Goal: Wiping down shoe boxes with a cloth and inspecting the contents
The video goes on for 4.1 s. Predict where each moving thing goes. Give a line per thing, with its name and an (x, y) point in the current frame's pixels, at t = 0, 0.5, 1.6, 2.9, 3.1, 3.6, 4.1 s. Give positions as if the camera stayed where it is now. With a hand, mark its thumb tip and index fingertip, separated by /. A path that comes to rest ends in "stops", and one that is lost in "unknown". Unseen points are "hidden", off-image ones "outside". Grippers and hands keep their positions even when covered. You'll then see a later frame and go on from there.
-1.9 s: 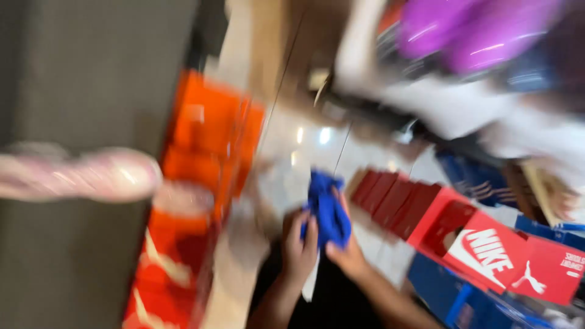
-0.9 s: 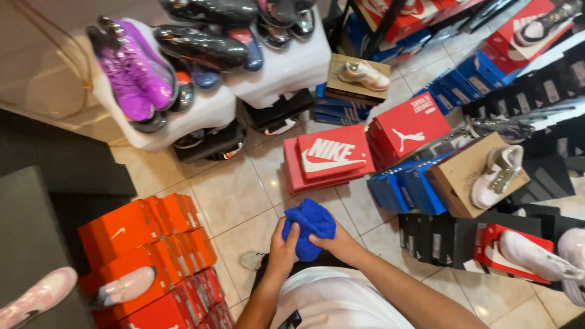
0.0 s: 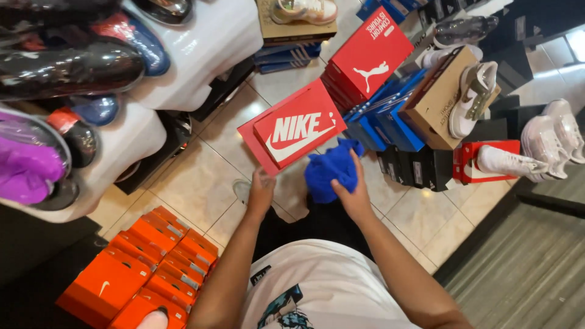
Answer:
blue cloth: (332, 172) (322, 129) (288, 90) (316, 159) (304, 140) (265, 106) (262, 125)
red Nike shoe box: (297, 131) (297, 131) (297, 131) (297, 131) (297, 131) (312, 121) (315, 122)
left hand: (274, 179)/(262, 168) (277, 132)/(254, 130) (271, 120)/(252, 118) (269, 125)/(260, 119) (311, 156)/(295, 136) (265, 103)/(258, 98) (258, 126)/(248, 122)
right hand: (330, 179)/(352, 148) (302, 165)/(292, 143) (266, 116)/(261, 88) (316, 142)/(313, 145) (308, 130)/(297, 139) (318, 125)/(321, 89) (345, 90)/(350, 72)

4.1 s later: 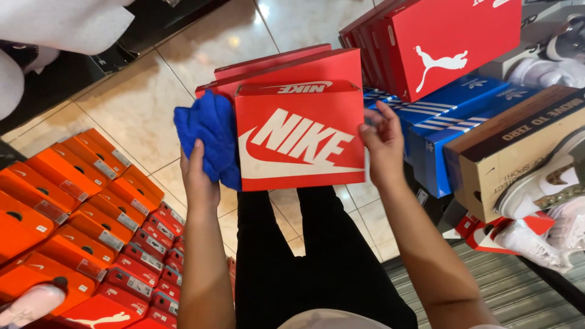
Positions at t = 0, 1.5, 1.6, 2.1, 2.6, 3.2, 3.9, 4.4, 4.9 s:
blue cloth: (210, 137) (298, 57) (276, 52) (290, 104) (314, 160) (263, 174) (184, 287) outside (124, 296)
red Nike shoe box: (300, 137) (270, 103) (273, 100) (277, 105) (289, 109) (289, 143) (209, 216) (67, 277) (23, 244)
left hand: (200, 140)/(189, 123) (339, 90)/(344, 65) (309, 74)/(310, 58) (309, 131)/(314, 115) (308, 183)/(316, 165) (249, 180)/(245, 153) (167, 301)/(163, 267) outside/(82, 326) (125, 306)/(122, 296)
right hand: (359, 126)/(379, 100) (348, 68)/(328, 61) (350, 71)/(328, 66) (351, 74)/(332, 77) (364, 79)/(347, 70) (325, 145)/(331, 124) (244, 232)/(257, 185) (60, 305)/(90, 252) (17, 257)/(33, 229)

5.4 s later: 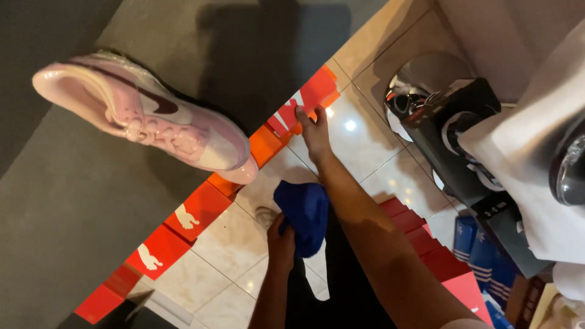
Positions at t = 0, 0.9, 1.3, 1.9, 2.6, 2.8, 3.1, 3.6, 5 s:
blue cloth: (303, 215) (240, 236) (185, 215) (149, 230) (153, 254) (184, 278) (179, 261) (222, 259) (316, 209)
red Nike shoe box: (303, 102) (256, 96) stops
pink Nike sneaker: (146, 114) (285, 122) (232, 225) (202, 239) (220, 282) (267, 216) (265, 215) (240, 241) (292, 276)
left hand: (290, 229)/(293, 210) (222, 243)/(225, 229) (176, 239)/(186, 212) (170, 256)/(164, 239) (185, 285)/(173, 276) (228, 318)/(222, 300) (191, 286)/(179, 270) (185, 274)/(217, 236) (289, 302)/(264, 256)
right hand: (299, 107)/(308, 110) (314, 152)/(328, 95) (210, 196)/(212, 177) (150, 211)/(158, 207) (158, 269)/(169, 225) (241, 203)/(235, 199) (259, 206)/(280, 180) (234, 322)/(278, 272) (320, 244)/(321, 233)

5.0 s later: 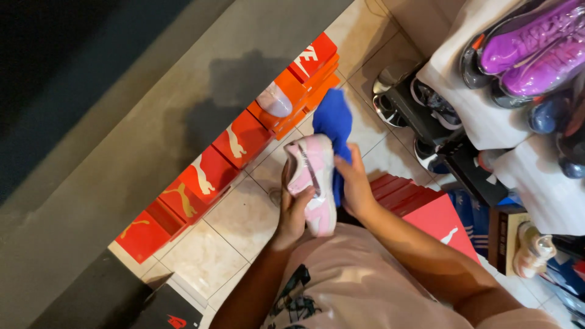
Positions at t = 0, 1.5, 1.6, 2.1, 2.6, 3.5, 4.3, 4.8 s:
blue cloth: (334, 128) (330, 109) (339, 108) (348, 244) (389, 302) (465, 301) (470, 264) (473, 288)
pink Nike sneaker: (313, 181) (299, 88) (311, 79) (311, 79) hidden hidden hidden hidden
left hand: (313, 187)/(294, 159) (290, 75)/(289, 73) (304, 88)/(284, 76) (338, 217)/(339, 220) (400, 288)/(400, 282) (442, 260)/(451, 253) (437, 263)/(449, 253) (441, 264)/(452, 256)
right hand: (336, 154)/(337, 149) (327, 119)/(333, 109) (342, 121)/(346, 113) (349, 254)/(365, 235) (382, 304)/(384, 297) (447, 294)/(464, 297) (454, 264)/(465, 259) (477, 296)/(470, 295)

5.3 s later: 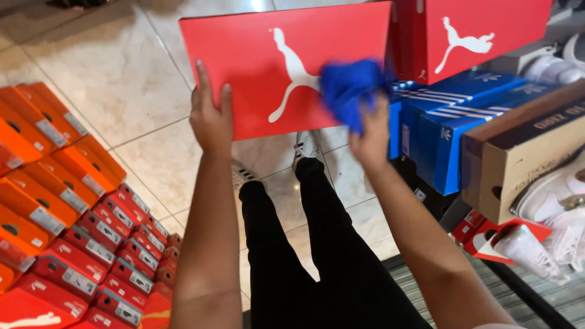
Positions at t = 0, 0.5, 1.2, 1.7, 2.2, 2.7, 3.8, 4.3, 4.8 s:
blue cloth: (353, 90) (394, 88) (258, 176) (410, 206) (436, 270) (282, 183) (470, 216) (382, 101) (364, 117)
red Puma shoe box: (291, 71) (291, 71) (291, 71) (312, 117) (298, 139) (291, 135) (302, 130) (297, 77) (281, 89)
left hand: (227, 85)/(198, 66) (227, 88)/(200, 69) (237, 97)/(208, 68) (223, 164)/(207, 145) (240, 199)/(206, 170) (228, 183)/(217, 165) (212, 180)/(214, 159) (211, 104)/(206, 126) (210, 131)/(196, 121)
right hand: (356, 124)/(360, 97) (383, 109)/(383, 97) (274, 183)/(267, 174) (371, 190)/(387, 176) (366, 235)/(350, 203) (269, 220)/(253, 206) (342, 199)/(374, 170) (401, 74)/(406, 91) (357, 95)/(360, 79)

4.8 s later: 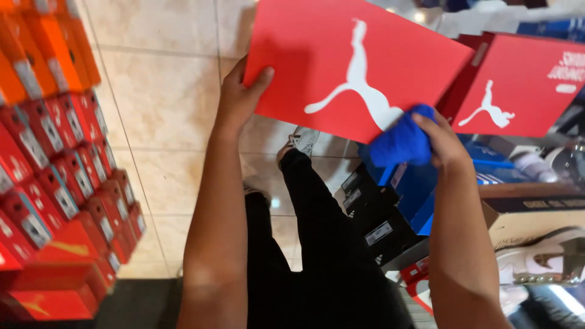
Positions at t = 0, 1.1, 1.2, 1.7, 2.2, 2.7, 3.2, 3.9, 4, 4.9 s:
blue cloth: (402, 142) (184, 230) (162, 242) (126, 206) (114, 180) (72, 172) outside outside outside (98, 217)
red Puma shoe box: (355, 73) (71, 220) (59, 228) (32, 164) (39, 123) (10, 130) outside outside outside outside
left hand: (280, 72)/(262, 54) (5, 279)/outside (0, 279)/outside outside outside outside outside outside outside (76, 212)/(81, 206)
right hand: (412, 119)/(415, 106) (171, 220)/(180, 204) (148, 230)/(157, 216) (118, 193)/(127, 185) (106, 167)/(111, 166) (60, 169)/(64, 168) outside outside outside (96, 222)/(95, 202)

